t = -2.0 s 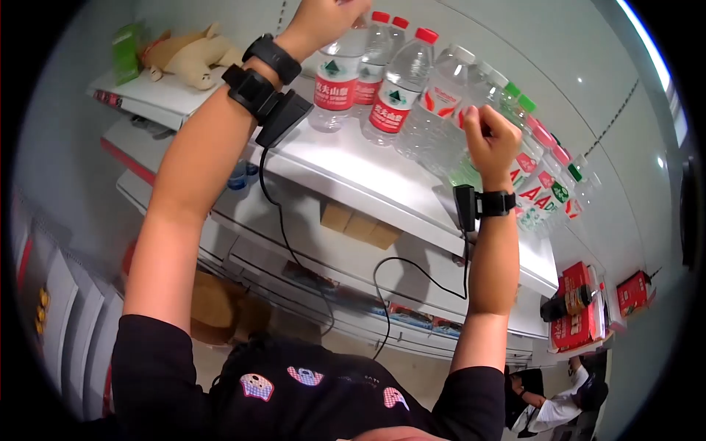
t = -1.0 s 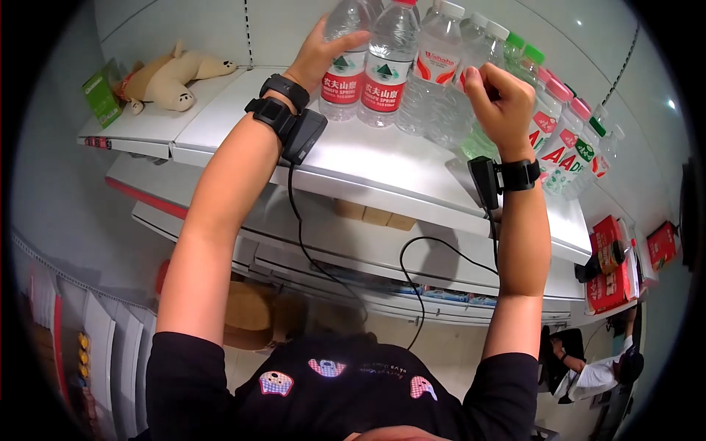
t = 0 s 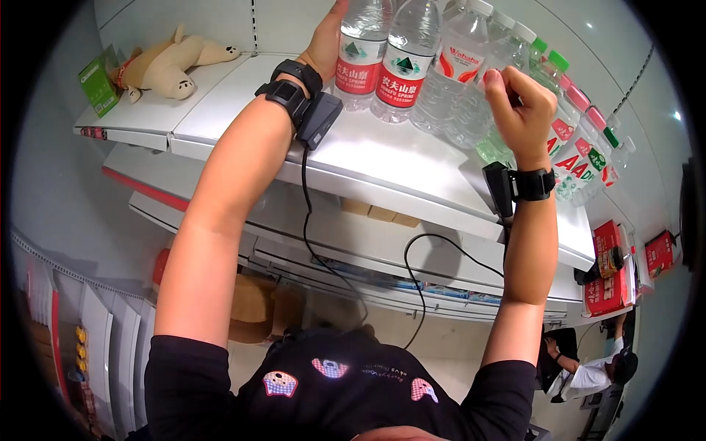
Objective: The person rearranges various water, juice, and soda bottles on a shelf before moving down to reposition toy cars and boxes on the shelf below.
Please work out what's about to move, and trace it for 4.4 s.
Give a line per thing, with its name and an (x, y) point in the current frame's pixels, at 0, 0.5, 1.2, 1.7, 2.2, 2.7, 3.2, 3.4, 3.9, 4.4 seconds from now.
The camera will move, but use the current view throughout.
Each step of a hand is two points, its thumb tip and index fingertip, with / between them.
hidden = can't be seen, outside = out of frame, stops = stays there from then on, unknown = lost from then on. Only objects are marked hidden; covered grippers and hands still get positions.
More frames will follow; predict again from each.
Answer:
left hand: outside/(372, 6) outside/(371, 8) outside/(387, 6) outside/(386, 2) outside/(388, 4) outside/(386, 7) outside/(380, 16) outside/(360, 6) (200, 136)/(269, 143) (309, 179)/(308, 172)

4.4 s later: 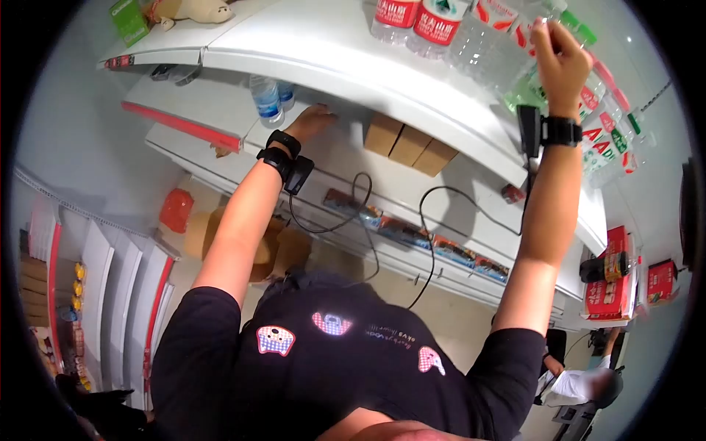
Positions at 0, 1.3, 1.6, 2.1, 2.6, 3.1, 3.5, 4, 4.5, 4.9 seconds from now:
blue-capped water bottle: hidden (344, 146) (365, 174) outside outside outside outside outside outside outside
left hand: (335, 114)/(334, 108) (353, 171)/(343, 144) (367, 223)/(373, 151) outside outside outside outside outside outside (276, 122)/(264, 127)
right hand: (537, 19)/(542, 37) (531, 20)/(542, 44) (531, 19)/(547, 46) (534, 20)/(549, 49) (540, 23)/(552, 49) (535, 22)/(547, 46) (530, 21)/(542, 45) (529, 20)/(542, 45) (534, 20)/(542, 42) (532, 17)/(540, 39)

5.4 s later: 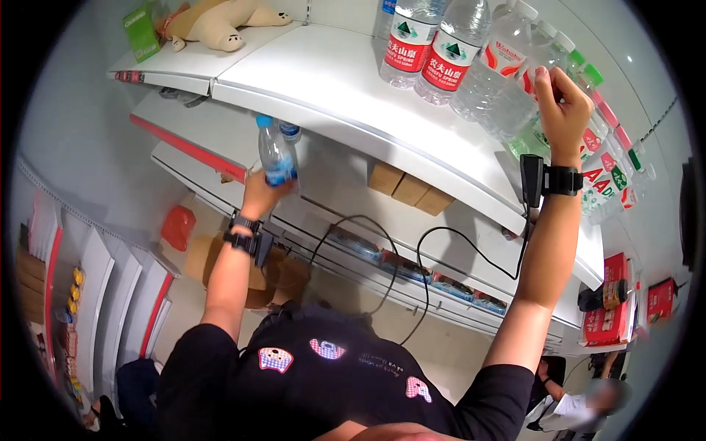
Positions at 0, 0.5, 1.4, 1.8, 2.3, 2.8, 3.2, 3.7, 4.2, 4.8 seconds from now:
blue-capped water bottle: (276, 155) (267, 23) (380, 5) (383, 9) (384, 10) (382, 19) stops
blue-capped water bottle: (291, 131) (291, 131) (291, 131) (291, 131) (291, 131) (291, 131) (286, 130) (294, 147) (219, 79) (366, 13)
left hand: (293, 182)/(283, 171) (313, 53)/(305, 30) (388, 45)/(384, 19) (384, 44)/(380, 19) (382, 45)/(376, 20) (240, 62)/(286, 61) (291, 131)/(275, 125) (305, 158)/(293, 134) (288, 136)/(274, 65) (387, 41)/(376, 18)

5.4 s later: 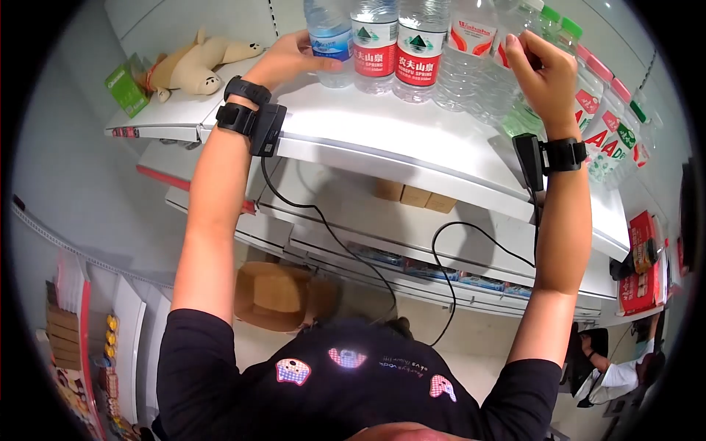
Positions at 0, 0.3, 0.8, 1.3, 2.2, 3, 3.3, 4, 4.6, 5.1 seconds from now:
blue-capped water bottle: hidden hidden hidden hidden hidden hidden hidden (299, 212) (167, 49) outside
left hand: (340, 66)/(332, 36) (342, 62)/(320, 34) (343, 68)/(330, 39) (342, 52)/(328, 30) (346, 69)/(332, 42) (230, 268)/(283, 250) (295, 146)/(294, 144) (307, 244)/(308, 221) (212, 66)/(199, 55) (327, 31)/(316, 29)

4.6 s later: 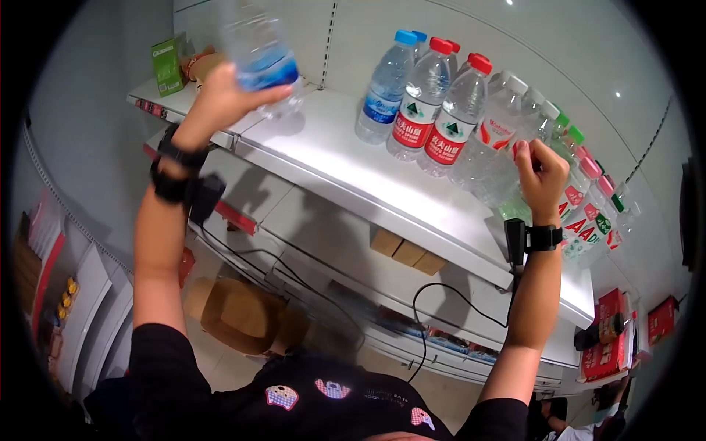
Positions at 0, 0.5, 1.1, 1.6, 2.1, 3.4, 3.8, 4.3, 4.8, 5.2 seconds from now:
blue-capped water bottle: (263, 57) (378, 56) (378, 55) (375, 63) (375, 65) stops
blue-capped water bottle: hidden hidden hidden hidden hidden hidden (319, 204) (259, 128) (352, 69) (361, 69)
left hand: (288, 91)/(274, 73) (372, 88)/(362, 83) (372, 86)/(365, 69) (362, 87)/(365, 71) (362, 82)/(365, 73) (343, 167)/(336, 157) (324, 213)/(318, 193) (280, 144)/(270, 86) (368, 74)/(343, 61) (368, 78)/(355, 70)
right hand: (522, 141)/(533, 161) (526, 141)/(539, 164) (527, 141)/(539, 163) (529, 142)/(537, 164) (529, 137)/(535, 161) (537, 137)/(541, 161) (538, 137)/(545, 161) (527, 138)/(536, 159) (521, 143)/(532, 164) (522, 144)/(533, 163)

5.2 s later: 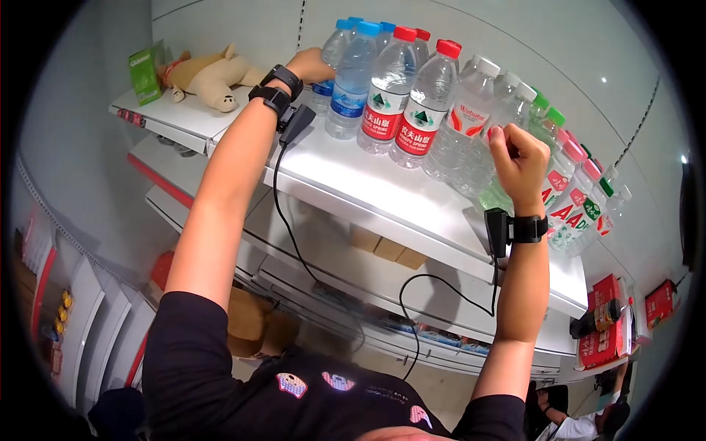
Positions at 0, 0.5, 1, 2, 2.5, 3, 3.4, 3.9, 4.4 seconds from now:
blue-capped water bottle: (331, 64) (332, 62) (317, 103) (317, 103) (317, 103) (317, 103) (317, 103) hidden hidden
green bottle with green cap: hidden hidden hidden hidden (310, 225) (259, 163) (311, 74) (319, 75) (321, 78)
left hand: (338, 73)/(325, 66) (328, 97)/(321, 79) (276, 64)/(280, 72) (356, 184)/(353, 176) (315, 234)/(313, 210) (275, 203)/(266, 142) (319, 82)/(304, 63) (320, 97)/(314, 70) (321, 122)/(322, 81)
right hand: (495, 128)/(509, 148) (495, 125)/(505, 145) (501, 121)/(506, 139) (510, 118)/(511, 134) (510, 120)/(515, 133) (505, 124)/(512, 139) (513, 124)/(519, 141) (511, 123)/(516, 141) (503, 124)/(511, 142)

